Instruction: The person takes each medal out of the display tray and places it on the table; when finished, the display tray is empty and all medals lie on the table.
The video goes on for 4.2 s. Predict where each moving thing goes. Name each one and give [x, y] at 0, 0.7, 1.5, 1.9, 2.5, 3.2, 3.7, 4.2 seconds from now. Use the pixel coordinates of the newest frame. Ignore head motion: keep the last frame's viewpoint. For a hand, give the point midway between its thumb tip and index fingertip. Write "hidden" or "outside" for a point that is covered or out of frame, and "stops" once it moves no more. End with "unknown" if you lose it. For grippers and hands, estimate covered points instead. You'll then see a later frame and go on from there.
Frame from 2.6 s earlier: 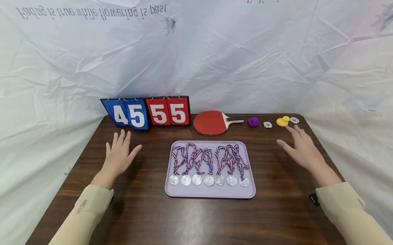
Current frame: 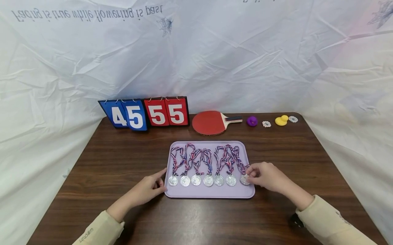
silver medal with striped ribbon: [245, 180] [259, 157] [263, 158] [263, 160] stops
right hand: [249, 180] [263, 156] [268, 157] [268, 159] [268, 156] [236, 180] stops

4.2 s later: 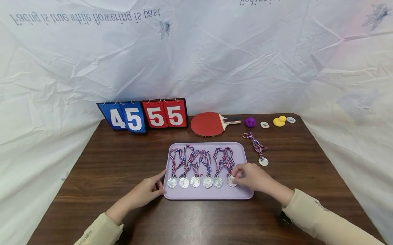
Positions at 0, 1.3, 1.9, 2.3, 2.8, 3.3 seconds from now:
silver medal with striped ribbon: [232, 181] [275, 146] [279, 152] [279, 161] stops
right hand: [235, 182] [280, 145] [284, 150] [284, 159] [285, 155] [251, 164]

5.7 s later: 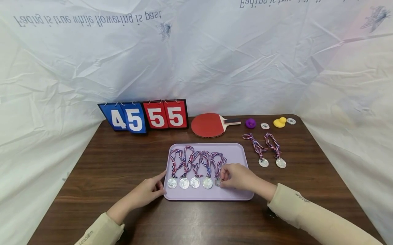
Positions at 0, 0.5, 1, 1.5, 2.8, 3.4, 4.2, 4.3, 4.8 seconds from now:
silver medal with striped ribbon: [219, 182] [225, 174] [255, 155] [283, 147] [298, 163] stops
right hand: [224, 184] [227, 173] [258, 154] [289, 144] [303, 162] [287, 153] [246, 157] stops

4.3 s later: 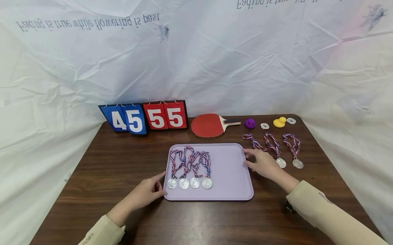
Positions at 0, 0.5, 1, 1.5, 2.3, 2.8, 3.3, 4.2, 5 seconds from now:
silver medal with striped ribbon: [172, 184] [172, 184] [172, 184] [173, 184] [163, 172] [148, 156] [144, 175] [144, 179] [144, 179]
left hand: [166, 183] [169, 184] [172, 186] [171, 186] [163, 171] [146, 156] [143, 174] [161, 176] [183, 186]

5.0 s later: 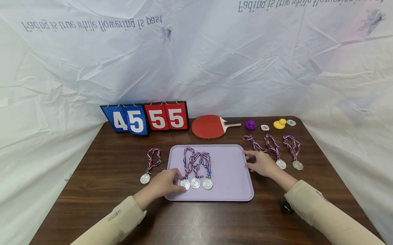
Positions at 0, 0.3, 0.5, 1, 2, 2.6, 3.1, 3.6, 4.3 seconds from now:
silver medal with striped ribbon: [185, 184] [185, 184] [185, 184] [183, 182] [163, 155] [132, 142] [126, 164] [124, 179] [124, 181]
left hand: [183, 186] [184, 187] [184, 187] [183, 184] [163, 154] [130, 141] [124, 162] [122, 179] [133, 172]

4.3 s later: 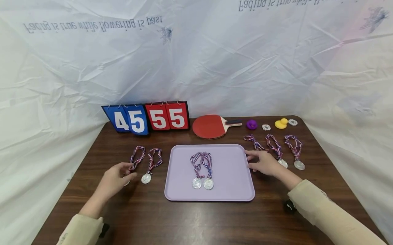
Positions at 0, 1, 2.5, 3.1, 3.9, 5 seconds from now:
silver medal with striped ribbon: [196, 183] [196, 183] [195, 186] [189, 179] [157, 160] [111, 172]
left hand: [134, 172] [196, 184] [194, 184] [188, 177] [156, 158] [110, 170]

